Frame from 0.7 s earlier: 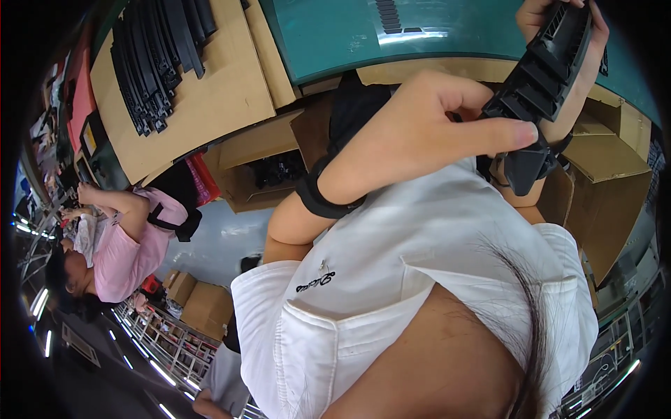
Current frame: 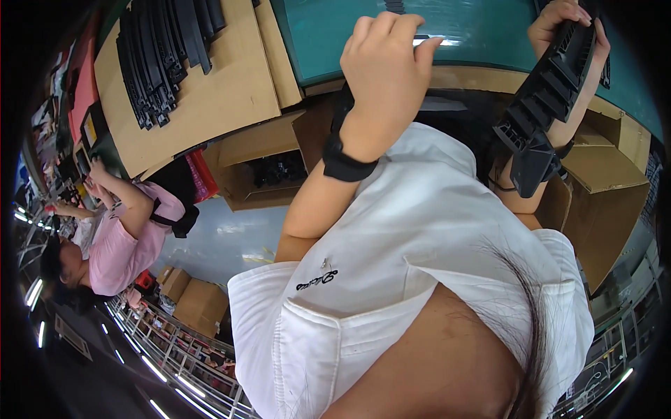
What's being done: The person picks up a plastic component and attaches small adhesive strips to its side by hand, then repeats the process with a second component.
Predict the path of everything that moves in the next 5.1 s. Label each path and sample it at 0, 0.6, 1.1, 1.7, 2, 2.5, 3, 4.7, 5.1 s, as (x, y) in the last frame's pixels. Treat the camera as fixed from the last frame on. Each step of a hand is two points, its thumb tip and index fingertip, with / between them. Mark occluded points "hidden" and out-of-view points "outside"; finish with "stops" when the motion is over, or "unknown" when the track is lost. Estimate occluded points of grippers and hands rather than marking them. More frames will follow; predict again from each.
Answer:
long black ribbed plastic component: (551, 89) (548, 92) (550, 98) (549, 96) (547, 94) (537, 90) (516, 66) hidden (124, 75)
left hand: (434, 40)/(425, 27) (416, 35)/(413, 36) (446, 57)/(456, 51) (477, 109)/(484, 96) (495, 133)/(500, 121) (468, 148)/(490, 129) (470, 102)/(454, 90) (148, 52)/(133, 59) (380, 56)/(353, 4)

